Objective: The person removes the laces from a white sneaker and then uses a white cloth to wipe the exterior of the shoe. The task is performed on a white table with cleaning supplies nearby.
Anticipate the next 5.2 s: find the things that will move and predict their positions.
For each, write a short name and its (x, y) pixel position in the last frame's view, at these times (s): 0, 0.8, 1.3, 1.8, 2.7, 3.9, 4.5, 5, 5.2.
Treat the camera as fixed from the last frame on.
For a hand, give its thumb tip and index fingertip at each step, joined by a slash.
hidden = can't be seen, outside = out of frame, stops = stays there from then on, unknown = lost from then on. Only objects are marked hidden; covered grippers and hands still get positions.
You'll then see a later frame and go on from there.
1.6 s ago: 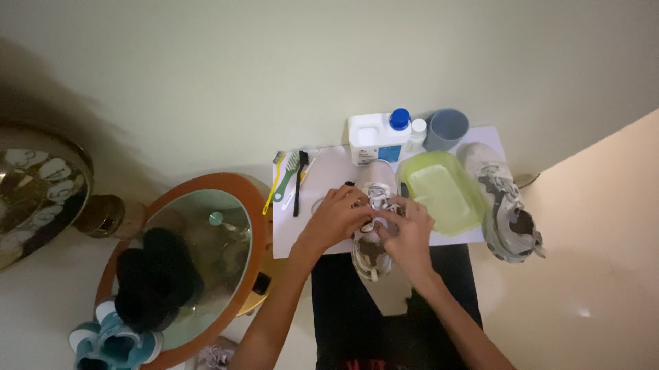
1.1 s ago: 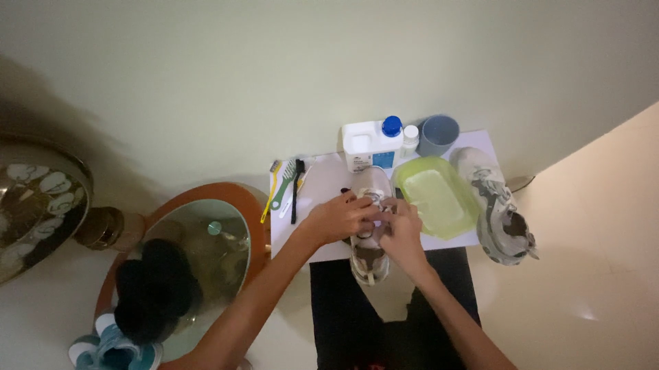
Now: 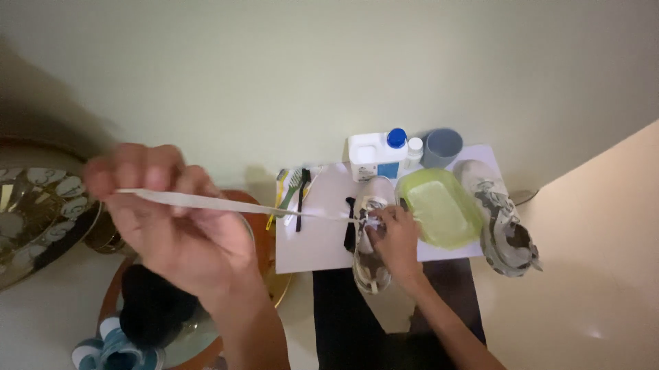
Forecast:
white shoelace: (278, 211) (379, 207) (385, 199) (375, 200) (379, 205) (380, 206) (383, 210) (376, 202) (377, 211)
left hand: (158, 182)/(125, 182) (369, 216)/(373, 204) (358, 206)/(355, 205) (351, 166)/(361, 162) (400, 236)/(382, 229) (387, 234)/(384, 228) (386, 227)/(382, 227) (388, 217)/(382, 220) (362, 203)/(367, 210)
right hand: (371, 227)/(372, 212) (392, 216)/(395, 212) (436, 155)/(421, 163) (405, 177)/(394, 189) (403, 210)/(405, 212) (391, 213)/(386, 203) (392, 221)/(386, 203) (375, 245)/(380, 210) (381, 242)/(390, 205)

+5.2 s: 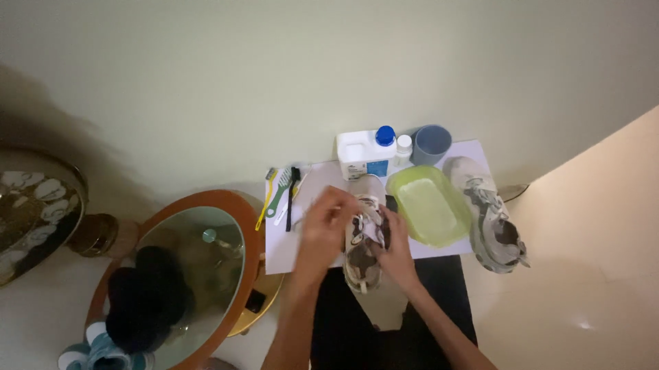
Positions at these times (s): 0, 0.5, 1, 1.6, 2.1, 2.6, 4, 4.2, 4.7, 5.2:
white shoelace: (364, 214) (330, 218) (347, 216) (362, 214) (365, 214) stops
left hand: (348, 206)/(354, 212) (270, 212)/(279, 216) (310, 191)/(331, 197) (321, 220)/(324, 220) (353, 214)/(331, 190) (349, 220)/(350, 215) (352, 226)/(356, 210) (353, 227)/(357, 212) (358, 229)/(362, 215) (351, 241)/(357, 213)
right hand: (370, 243)/(379, 205) (365, 239)/(375, 203) (365, 240)/(354, 211) (389, 177)/(386, 169) (360, 181)/(352, 177) (374, 239)/(371, 234) (362, 245)/(360, 237) (365, 245)/(362, 235) (363, 242)/(360, 236) (359, 246)/(363, 244)

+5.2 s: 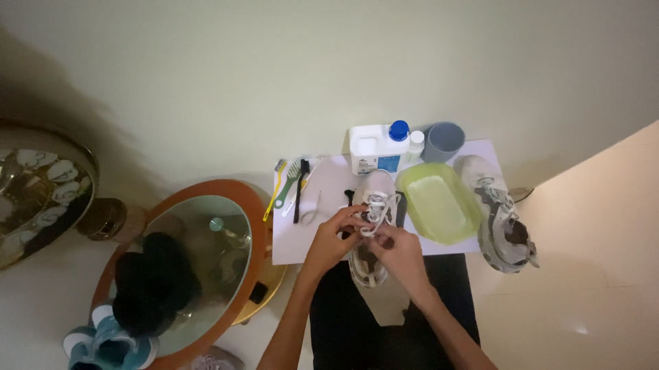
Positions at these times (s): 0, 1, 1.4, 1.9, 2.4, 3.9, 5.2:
white shoelace: (376, 214) (376, 214) (437, 215) (377, 207) (350, 197) (381, 221) (379, 223)
left hand: (361, 236)/(368, 208) (368, 237)/(359, 210) (369, 239)/(365, 218) (358, 216)/(359, 209) (312, 162)/(324, 163) (379, 219)/(381, 216) (378, 218)/(378, 220)
right hand: (368, 242)/(371, 240) (392, 218)/(389, 216) (597, 189)/(611, 177) (450, 130)/(443, 140) (340, 186)/(334, 180) (381, 242)/(387, 231) (383, 243)/(388, 233)

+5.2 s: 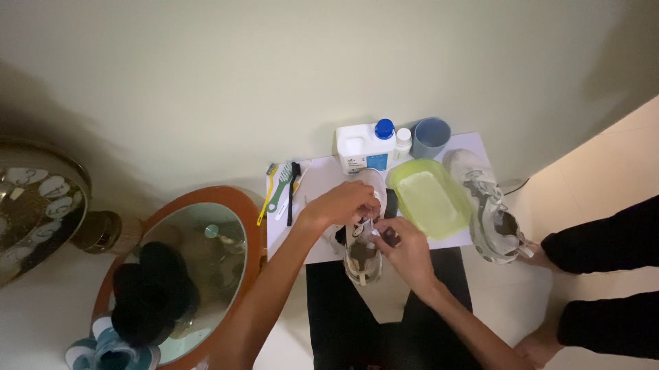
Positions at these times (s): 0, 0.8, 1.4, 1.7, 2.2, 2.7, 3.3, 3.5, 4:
white shoelace: (370, 219) (372, 221) (368, 220) (369, 220) (375, 221) (409, 219) (364, 214) stops
left hand: (368, 214)/(369, 216) (372, 222)/(376, 222) (375, 229)/(383, 220) (380, 232)/(377, 223) (379, 230)/(375, 216) (371, 236)/(364, 199) (350, 238)/(343, 212) (345, 240)/(344, 210) (347, 228)/(341, 208)
right hand: (374, 239)/(378, 228) (378, 238)/(380, 230) (381, 235)/(378, 229) (385, 228)/(382, 230) (400, 215)/(402, 218) (558, 156)/(559, 155) (367, 236)/(373, 202) (370, 231)/(372, 199) (378, 231)/(378, 203)

